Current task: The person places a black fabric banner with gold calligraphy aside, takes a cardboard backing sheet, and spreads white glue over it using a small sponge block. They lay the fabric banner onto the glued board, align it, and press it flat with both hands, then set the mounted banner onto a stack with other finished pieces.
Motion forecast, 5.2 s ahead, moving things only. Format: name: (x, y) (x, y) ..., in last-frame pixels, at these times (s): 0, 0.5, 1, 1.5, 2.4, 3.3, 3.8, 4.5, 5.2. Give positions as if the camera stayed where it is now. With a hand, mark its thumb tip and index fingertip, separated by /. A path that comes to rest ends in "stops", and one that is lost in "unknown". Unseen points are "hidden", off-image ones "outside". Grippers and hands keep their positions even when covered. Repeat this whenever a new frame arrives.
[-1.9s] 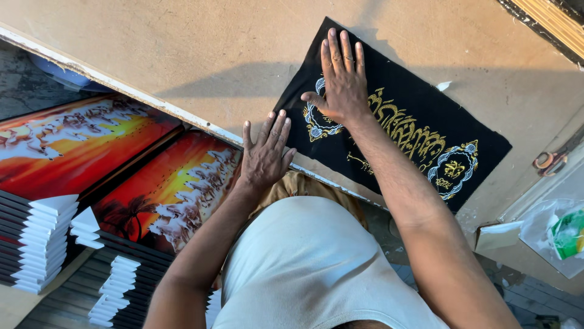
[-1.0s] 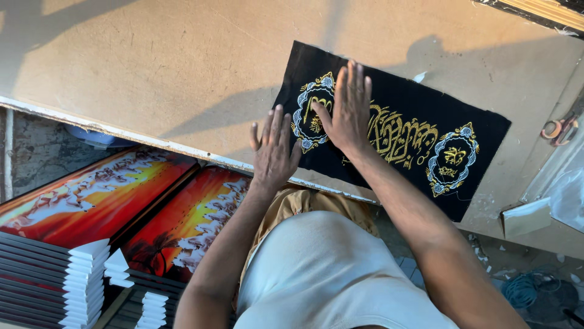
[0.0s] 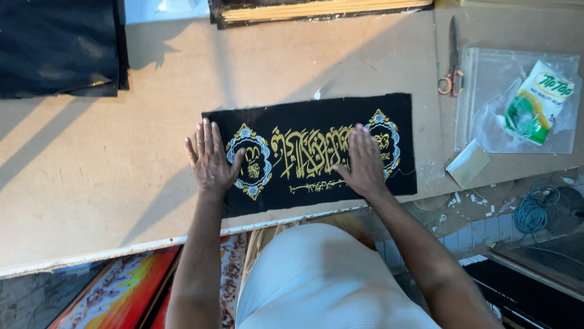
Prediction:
black banner with gold calligraphy and two medallions: hidden outside outside outside (310, 149) (320, 154) (320, 154) (320, 154) hidden
black banners with gold and silver calligraphy: hidden hidden hidden outside outside outside outside (346, 92) (316, 144)
left hand: (243, 150)/(211, 124) (225, 94)/(196, 75) outside (207, 56)/(201, 65) (206, 207)/(201, 200) outside outside (221, 111)/(230, 118) (217, 186)/(188, 175)
right hand: (334, 164)/(357, 130) (405, 103)/(437, 74) outside (469, 31)/(473, 30) (419, 164)/(426, 163) (451, 15)/outside outside (468, 100)/(448, 105) (405, 167)/(431, 145)

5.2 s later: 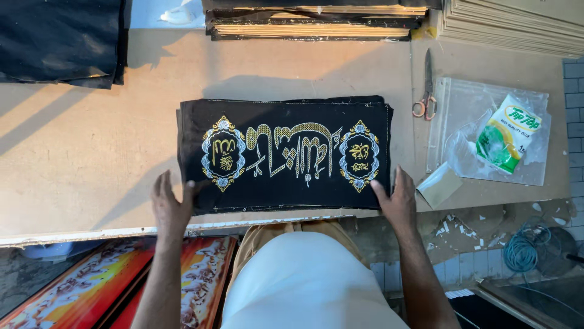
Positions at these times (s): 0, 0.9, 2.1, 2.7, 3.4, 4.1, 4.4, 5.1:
black banners with large gold calligraphy: (310, 5) outside (290, 147) (283, 162) (288, 161) (288, 161) (288, 161) hidden
black banners with two lines of gold calligraphy: hidden hidden outside outside outside outside (324, 6) (306, 125)
left hand: (191, 185)/(165, 171) outside (164, 146)/(171, 169) (221, 214)/(173, 165) (245, 93)/(192, 35) (251, 34)/(211, 5) (231, 49)/(203, 67) (191, 150)/(183, 151)
right hand: (372, 184)/(399, 166) outside (413, 146)/(408, 167) (354, 215)/(390, 167) (381, 110)/(429, 63) (395, 20)/outside (422, 42)/(429, 50) (440, 135)/(431, 157)

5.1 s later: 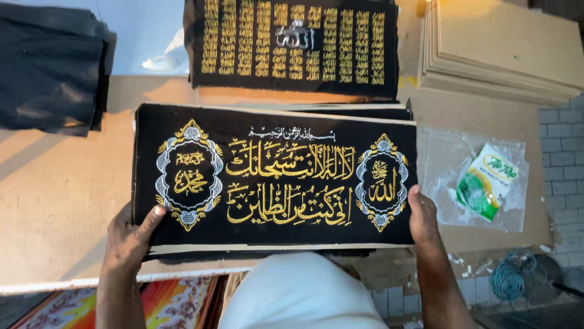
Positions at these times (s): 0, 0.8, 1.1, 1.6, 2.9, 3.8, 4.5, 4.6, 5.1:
black banners with two lines of gold calligraphy: (281, 181) (267, 206) (268, 206) (268, 206) (268, 206) hidden hidden hidden hidden
stack of black banners with a grid of gold names: (294, 40) (294, 40) (294, 40) (293, 26) (294, 78) (256, 206) (257, 196) (256, 196) (255, 207)
left hand: (163, 207)/(157, 204) (166, 221)/(164, 221) (197, 167)/(145, 138) (224, 90)/(199, 54) (169, 110)/(170, 117) (96, 284)/(132, 253) (257, 272)/(246, 252) (259, 271)/(236, 259) (265, 269)/(253, 251)
right hand: (416, 188)/(409, 207) (377, 214)/(373, 217) (373, 163)/(413, 137) (369, 81)/(383, 49) (431, 100)/(416, 100) (382, 239)/(370, 225) (280, 137)/(303, 127) (268, 130)/(294, 125) (264, 144)/(290, 148)

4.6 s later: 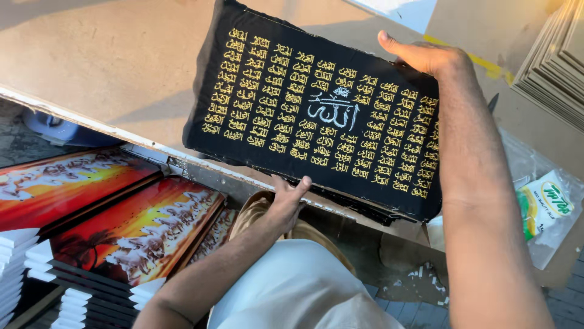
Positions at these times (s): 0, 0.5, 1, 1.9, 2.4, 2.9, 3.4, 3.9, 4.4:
stack of black banners with a grid of gold names: (328, 111) (322, 125) (317, 123) (319, 82) outside outside stops
cardboard backing sheet: outside outside outside outside outside outside outside (569, 27) (335, 131)
left hand: (308, 177)/(279, 167) (314, 177)/(296, 168) (236, 161)/(254, 152) (273, 78)/(280, 84) outside outside (294, 77)/(298, 83) (313, 90)/(304, 84) (260, 122)/(258, 125)
right hand: (383, 39)/(396, 56) (368, 55)/(379, 80) (460, 212)/(466, 199) (426, 173)/(418, 165) outside outside (564, 57)/(559, 63) outside (454, 242)/(472, 255)

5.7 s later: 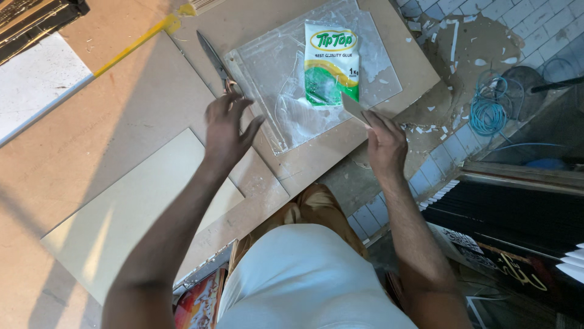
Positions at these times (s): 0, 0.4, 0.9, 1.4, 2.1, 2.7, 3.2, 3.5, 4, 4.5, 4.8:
cardboard backing sheet: (137, 215) (137, 215) (137, 215) (137, 215) (137, 215) (171, 206) (179, 209) (180, 211) (184, 218) (131, 209) (144, 208)
small card glue spreader: (356, 111) (338, 90) (330, 89) (320, 109) (297, 135) (233, 224) (165, 293) (158, 242) (194, 283) (218, 260) (191, 273)
left hand: (263, 119)/(250, 102) (353, 81)/(381, 37) (349, 83)/(380, 35) (349, 81)/(386, 19) (158, 155)/(126, 142) (105, 252)/(75, 230) (127, 254)/(99, 229) (128, 253)/(102, 228) (133, 270)/(107, 249) (151, 280)/(142, 286) (142, 266)/(119, 236)
right hand: (370, 130)/(367, 112) (352, 101)/(346, 80) (338, 99)/(335, 84) (328, 114)/(322, 101) (317, 138)/(303, 131) (231, 239)/(231, 225) (174, 299)/(154, 295) (164, 266)/(154, 255) (190, 297)/(194, 281) (215, 277)/(220, 265) (198, 289)/(183, 283)

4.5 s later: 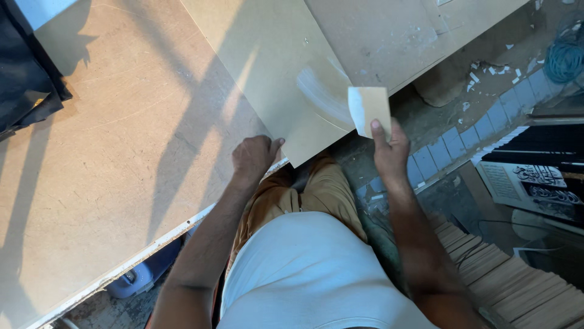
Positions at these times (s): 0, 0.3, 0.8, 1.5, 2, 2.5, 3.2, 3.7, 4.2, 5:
cardboard backing sheet: (269, 55) (276, 62) (274, 51) (274, 53) (264, 55) (255, 60) (275, 67) (293, 75) (332, 90) (331, 91)
small card glue spreader: (370, 111) (321, 138) (287, 160) (343, 110) outside outside (493, 20) (373, 82) (371, 116) (305, 134)
left hand: (282, 139)/(268, 148) (267, 128)/(249, 89) (268, 128)/(250, 90) (270, 128)/(250, 91) (300, 123)/(265, 109) (306, 114)/(268, 111) (322, 118)/(300, 118) (229, 90)/(205, 61) (242, 122)/(245, 110) (252, 126)/(242, 94)
right hand: (375, 121)/(377, 113) (333, 151)/(322, 140) (307, 166)/(299, 159) (355, 114)/(348, 109) outside outside (503, 29)/(490, 28) (381, 94)/(382, 87) (383, 135)/(371, 118) (304, 158)/(302, 152)

